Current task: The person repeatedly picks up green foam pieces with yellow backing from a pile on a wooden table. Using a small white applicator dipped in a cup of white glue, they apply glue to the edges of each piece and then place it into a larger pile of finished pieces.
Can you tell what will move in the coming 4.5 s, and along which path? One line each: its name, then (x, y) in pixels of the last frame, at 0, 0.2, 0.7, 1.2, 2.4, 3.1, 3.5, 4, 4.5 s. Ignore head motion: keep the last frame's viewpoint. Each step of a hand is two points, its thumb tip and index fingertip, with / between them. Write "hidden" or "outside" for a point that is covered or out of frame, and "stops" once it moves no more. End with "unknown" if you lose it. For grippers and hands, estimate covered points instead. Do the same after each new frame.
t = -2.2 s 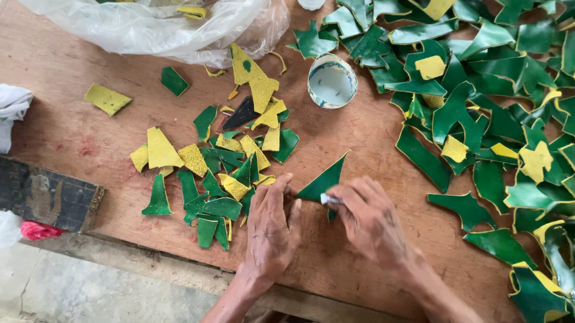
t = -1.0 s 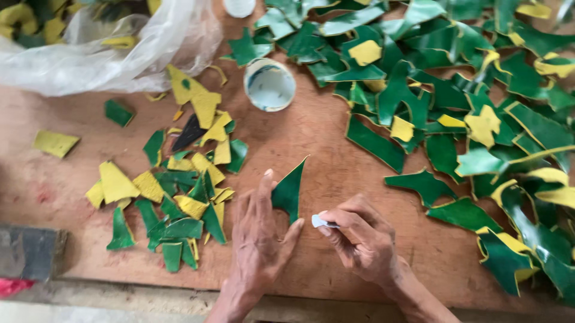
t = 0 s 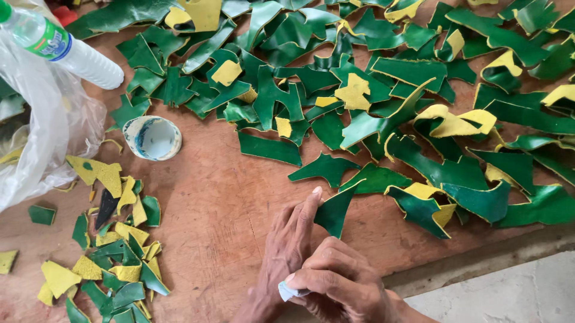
small white cloth applicator: (289, 290) (301, 290) (311, 304) (307, 285) (126, 258) (138, 240) (156, 228) (163, 231) (96, 164)
pointed triangular green foam piece: (334, 212) (342, 212) (403, 238) (385, 240) (50, 305) (50, 305) (50, 305) (50, 305) hidden
notched green foam piece with yellow backing: (99, 173) (99, 173) (99, 173) (99, 173) (99, 173) (53, 158) (158, 218) (183, 247) (192, 221)
left hand: (321, 245)/(313, 190) (327, 243)/(321, 190) (373, 271)/(393, 224) (355, 256)/(366, 207) (152, 310)/(155, 292) (28, 211)/(6, 178) (87, 279)/(77, 252) (195, 236)/(154, 202) (163, 290)/(138, 261)
right hand: (287, 290)/(291, 279) (296, 289)/(303, 278) (313, 300)/(316, 285) (303, 290)/(309, 276) (120, 264)/(131, 246) (138, 248)/(143, 236) (153, 236)/(160, 220) (159, 234)/(163, 216) (101, 165)/(86, 160)

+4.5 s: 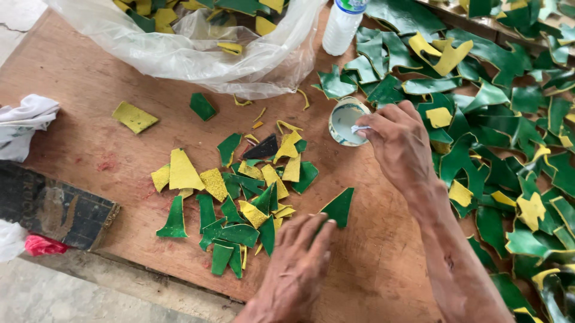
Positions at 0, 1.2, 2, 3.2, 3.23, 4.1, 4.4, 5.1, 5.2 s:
small white cloth applicator: (360, 129) (375, 110) (364, 185) (375, 195) (379, 195) (319, 218) (333, 213) (330, 235) (347, 206)
notched green foam piece with yellow backing: (338, 208) (346, 206) (344, 209) (344, 207) (344, 208) (351, 191) (338, 204) (341, 206) (337, 211)
left hand: (327, 254)/(330, 219) (330, 245)/(322, 209) (327, 243)/(326, 220) (322, 240)/(322, 218) (320, 238)/(320, 216) (301, 219)/(303, 198) (308, 226)/(313, 197) (315, 225)/(316, 190) (316, 225)/(316, 191)
right hand: (361, 132)/(359, 122) (368, 112)/(369, 106) (363, 196)/(363, 186) (381, 198)/(381, 189) (381, 195)/(381, 186) (339, 224)/(321, 212) (350, 223)/(332, 214) (347, 239)/(340, 231) (355, 210)/(352, 202)

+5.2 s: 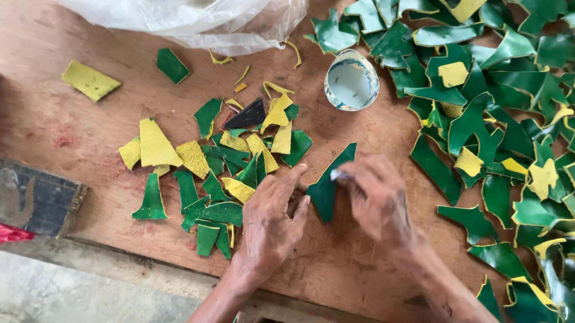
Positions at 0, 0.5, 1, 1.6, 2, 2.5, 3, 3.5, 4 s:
small white cloth applicator: (338, 175) (349, 140) (334, 177) (312, 193) (331, 177) (365, 130) (316, 201) (327, 247) (390, 264)
notched green foam piece with yellow backing: (328, 184) (328, 173) (326, 177) (339, 166) (325, 179) (330, 173) (330, 172) (330, 172) (356, 186)
left hand: (305, 199)/(303, 163) (304, 199)/(300, 164) (302, 197)/(298, 162) (296, 191)/(289, 159) (303, 198)/(290, 153) (302, 197)/(288, 153) (281, 184)/(274, 151) (294, 193)/(285, 158) (341, 231)/(335, 177)
right hand: (346, 179)/(343, 171) (350, 148)/(353, 139) (337, 165)/(334, 154) (322, 187)/(318, 173) (339, 184)/(335, 173) (362, 139)/(366, 130) (320, 206)/(318, 193) (329, 253)/(330, 240) (388, 268)/(395, 256)

